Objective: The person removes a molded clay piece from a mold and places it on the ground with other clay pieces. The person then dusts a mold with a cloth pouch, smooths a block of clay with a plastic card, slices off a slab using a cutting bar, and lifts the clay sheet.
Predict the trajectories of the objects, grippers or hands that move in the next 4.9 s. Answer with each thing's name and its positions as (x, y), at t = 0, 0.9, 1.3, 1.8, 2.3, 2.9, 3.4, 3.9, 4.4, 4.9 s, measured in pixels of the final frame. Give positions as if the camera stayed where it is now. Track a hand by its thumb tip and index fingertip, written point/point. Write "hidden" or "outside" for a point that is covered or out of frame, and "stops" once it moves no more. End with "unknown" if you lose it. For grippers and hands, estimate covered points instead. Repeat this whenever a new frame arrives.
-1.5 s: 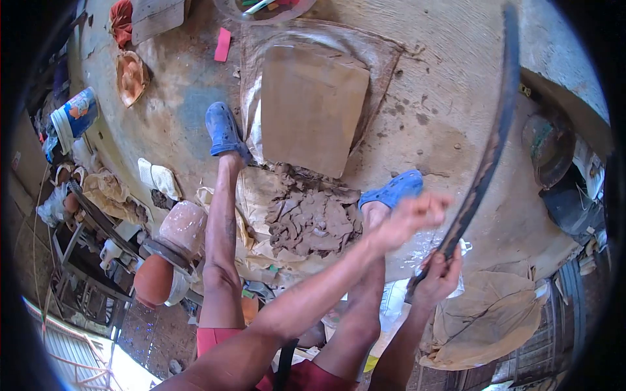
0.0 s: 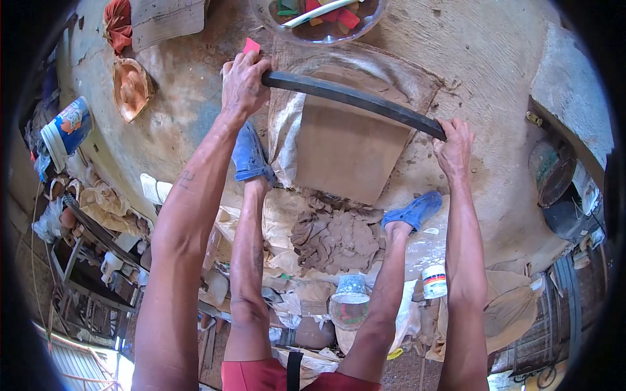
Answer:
long dark cutting bar: (354, 97) (339, 85) (344, 91) (344, 95) (344, 95) (342, 130) (334, 182) (327, 200) (319, 210) (470, 159)
left hand: (263, 80)/(268, 71) (249, 63)/(257, 50) (251, 69)/(262, 56) (254, 69)/(265, 57) (254, 70)/(265, 59) (261, 103)/(269, 96) (267, 154)/(274, 147) (268, 177)/(274, 169) (264, 189)/(267, 178) (287, 191)/(266, 167)
right hand: (435, 139)/(437, 119) (418, 131)/(416, 107) (422, 138)/(420, 115) (420, 145)/(419, 123) (426, 142)/(426, 130) (415, 172)/(418, 159) (396, 212)/(397, 200) (381, 232)/(383, 219) (368, 239)/(371, 227) (407, 235)/(413, 231)

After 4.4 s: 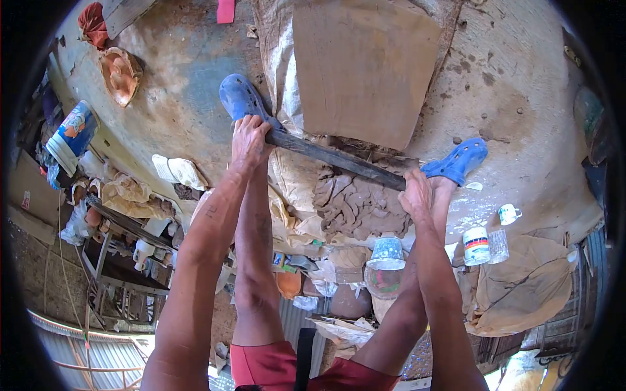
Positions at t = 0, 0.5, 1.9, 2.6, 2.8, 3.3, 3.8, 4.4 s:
long dark cutting bar: (335, 158) (518, 86) (494, 26) stops
rectangular sliced clay slab: (364, 70) (364, 70) (364, 74) (257, 226) (183, 289) (103, 229) (72, 158) (112, 76)
left hand: (269, 143)/(271, 129) (270, 127)/(225, 92) (330, 147)/(294, 115) (221, 318)/(191, 272) (140, 360)/(112, 329) (103, 260)/(106, 243) (70, 185)/(79, 170) (106, 99)/(110, 88)
right hand: (402, 195)/(406, 180) (450, 188)/(457, 182) (383, 141)/(407, 136) (486, 314)/(448, 171) (230, 167)/(265, 129) (78, 219)/(78, 205) (48, 152)/(49, 144) (92, 73)/(95, 66)

